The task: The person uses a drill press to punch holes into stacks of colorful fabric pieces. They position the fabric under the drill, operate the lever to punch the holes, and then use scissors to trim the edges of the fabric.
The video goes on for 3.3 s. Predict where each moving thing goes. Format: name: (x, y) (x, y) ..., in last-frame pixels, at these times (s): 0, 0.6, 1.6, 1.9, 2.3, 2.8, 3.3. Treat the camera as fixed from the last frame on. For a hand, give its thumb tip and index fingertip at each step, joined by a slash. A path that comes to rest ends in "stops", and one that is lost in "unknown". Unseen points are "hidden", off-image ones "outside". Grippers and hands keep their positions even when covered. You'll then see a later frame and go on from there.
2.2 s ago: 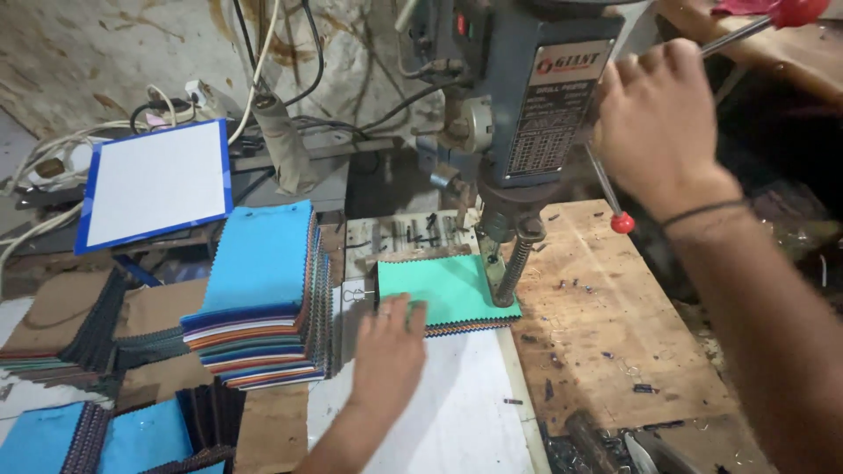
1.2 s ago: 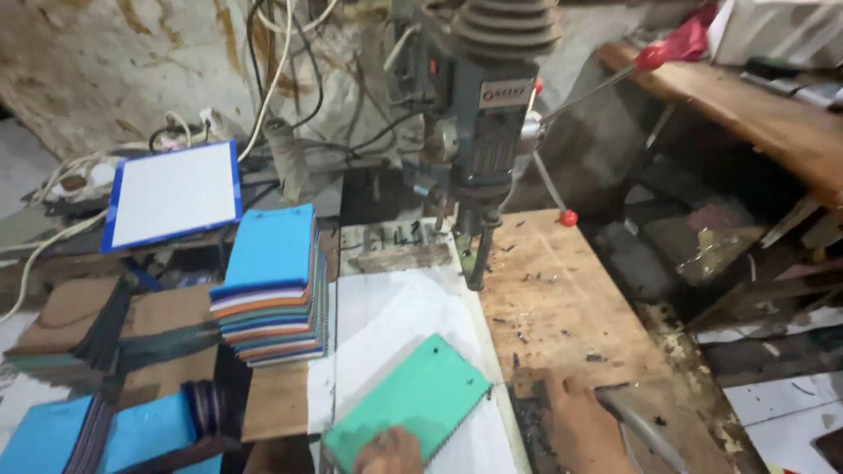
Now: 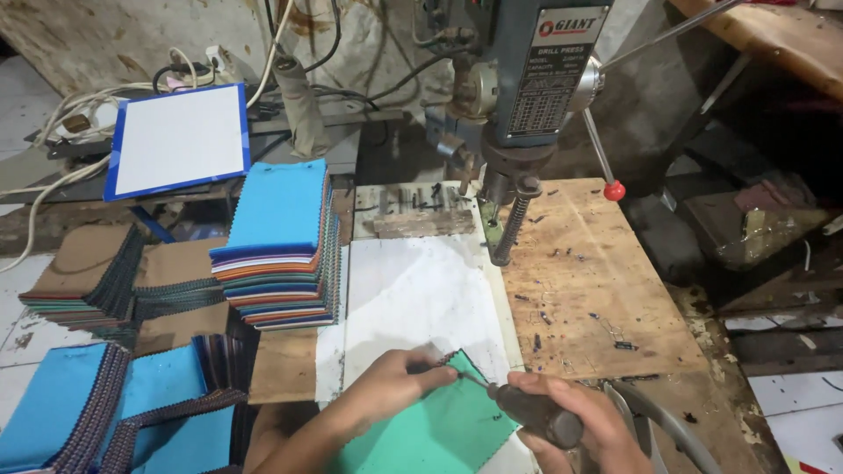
green and blue fabric swatch bundle: (428, 428) (419, 434) (426, 435) (441, 432) (451, 419) (412, 377) (426, 389)
brown-handled screwdriver: (531, 411) (481, 423) hidden hidden hidden hidden (579, 422)
left hand: (455, 370)/(451, 379) (451, 375)/(446, 366) (453, 384)/(457, 373) (447, 378)/(445, 358) (415, 462)/(430, 405) (400, 436)/(405, 429) (396, 417)/(381, 374)
right hand: (537, 434)/(550, 371) (492, 445)/(472, 408) (472, 393)/(466, 346) (447, 384)/(472, 389) (470, 386)/(459, 363) (480, 333)/(457, 316) (485, 402)/(495, 363)

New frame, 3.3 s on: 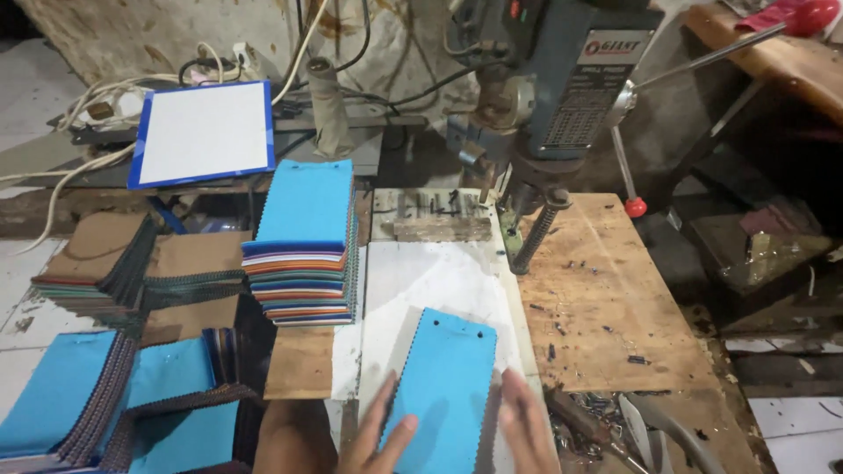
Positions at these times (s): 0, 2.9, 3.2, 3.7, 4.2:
green and blue fabric swatch bundle: (443, 392) (431, 362) (369, 218) (297, 178) (290, 178)
left hand: (414, 419)/(397, 375) (411, 369)/(393, 371) (328, 218)/(304, 196) (276, 181)/(259, 177) (264, 194)/(247, 186)
right hand: (503, 408)/(510, 370) (453, 368)/(478, 341) (393, 230)/(433, 189) (291, 186)/(345, 167) (304, 197)/(350, 176)

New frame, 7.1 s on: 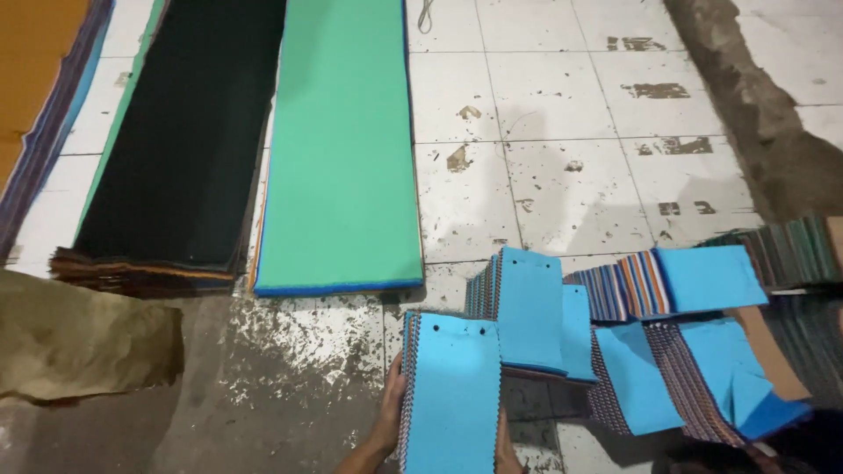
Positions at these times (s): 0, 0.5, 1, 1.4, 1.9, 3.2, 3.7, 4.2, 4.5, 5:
green and blue fabric swatch bundle: (453, 392) (439, 384) (444, 370) (450, 372) (515, 363) hidden hidden hidden hidden hidden
tall multicolored fabric swatch pile: (441, 392) (439, 380) (444, 374) (450, 376) (515, 367) hidden hidden hidden hidden hidden
tan fabric swatch bundle: (771, 353) (771, 353) (771, 353) (771, 353) (771, 353) (736, 338) outside outside outside outside
left hand: (400, 375)/(400, 351) (423, 369)/(406, 350) (429, 353)/(409, 342) (438, 349)/(419, 343) (624, 412)/(626, 397) (764, 365)/(751, 339) outside outside outside outside

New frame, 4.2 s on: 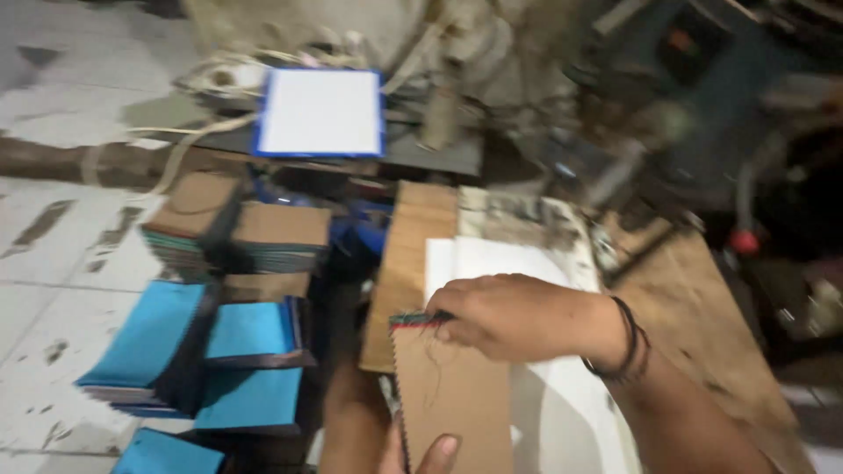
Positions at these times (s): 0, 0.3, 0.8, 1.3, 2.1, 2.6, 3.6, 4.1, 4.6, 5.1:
tan fabric swatch bundle: (454, 395) (530, 395) (524, 390) (526, 390) (552, 396) (549, 391) (515, 398) (517, 407) (522, 412) (522, 416)
gray plier stapler: hidden (762, 460) (762, 460) (762, 460) (735, 432) (720, 417) (522, 382) (517, 384) (533, 370) (525, 365)
left hand: (425, 391)/(425, 373) (526, 409)/(515, 398) outside/(507, 451) outside/(512, 442) (550, 409)/(546, 373) (507, 364)/(498, 342) (471, 357)/(472, 341) (480, 377)/(479, 373) (496, 356)/(492, 349) (500, 354)/(494, 360)
right hand: (443, 332)/(443, 324) (560, 321)/(545, 304) outside/(570, 446) (582, 468)/(572, 445) (732, 433)/(725, 398) (727, 440)/(736, 379) (530, 407)/(511, 369) (526, 410)/(511, 370) (549, 389)/(533, 359) (539, 390)/(525, 353)

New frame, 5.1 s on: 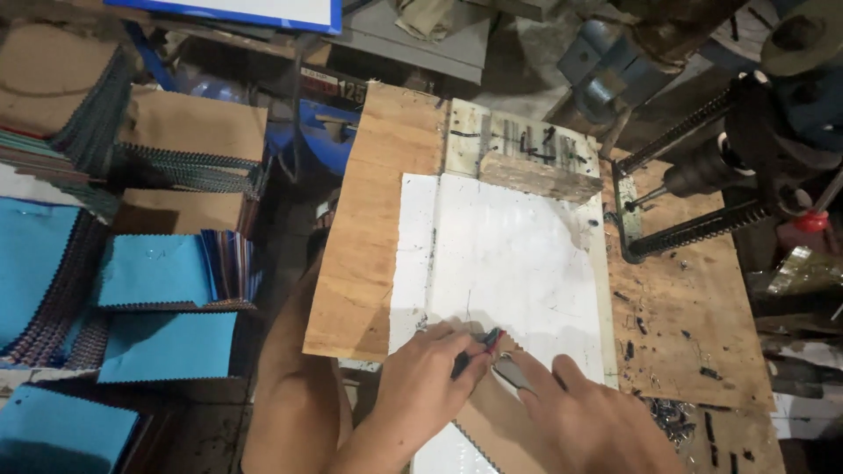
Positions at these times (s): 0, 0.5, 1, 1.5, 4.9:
tan fabric swatch bundle: (501, 421) (527, 437) (553, 452) (621, 473) hidden
gray plier stapler: (516, 374) (524, 372) (534, 381) (793, 426) hidden
blue fabric swatch bundle: (161, 270) (161, 270) (161, 270) (161, 270) (175, 280)
left hand: (485, 356)/(476, 359) (485, 356)/(477, 365) (483, 359)/(472, 362) (495, 444)/(497, 412) unknown
right hand: (528, 402)/(514, 350) (512, 396)/(496, 341) (527, 403)/(517, 365) (815, 402)/(788, 373) (129, 267)/(106, 274)

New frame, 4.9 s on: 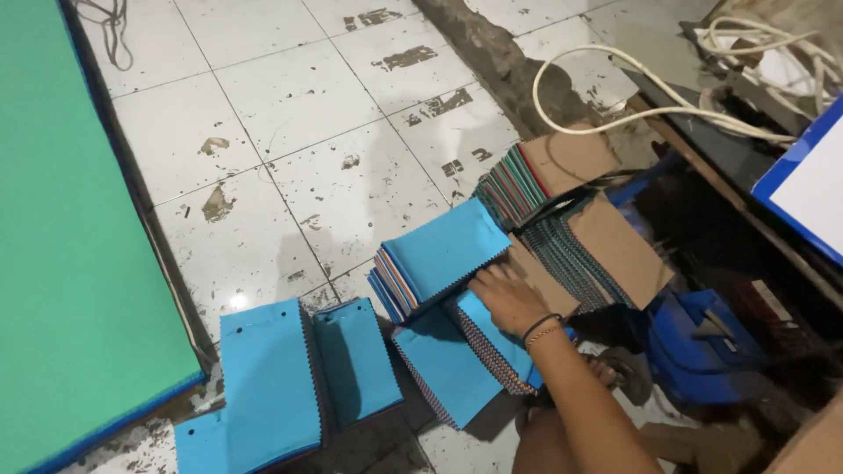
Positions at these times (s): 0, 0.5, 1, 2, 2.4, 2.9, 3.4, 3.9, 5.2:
blue fabric swatch bundle: (498, 329) (515, 331) (567, 365) hidden outside outside outside outside outside
right hand: (495, 302)/(475, 290) (505, 296)/(488, 289) (654, 398)/(598, 365) unknown

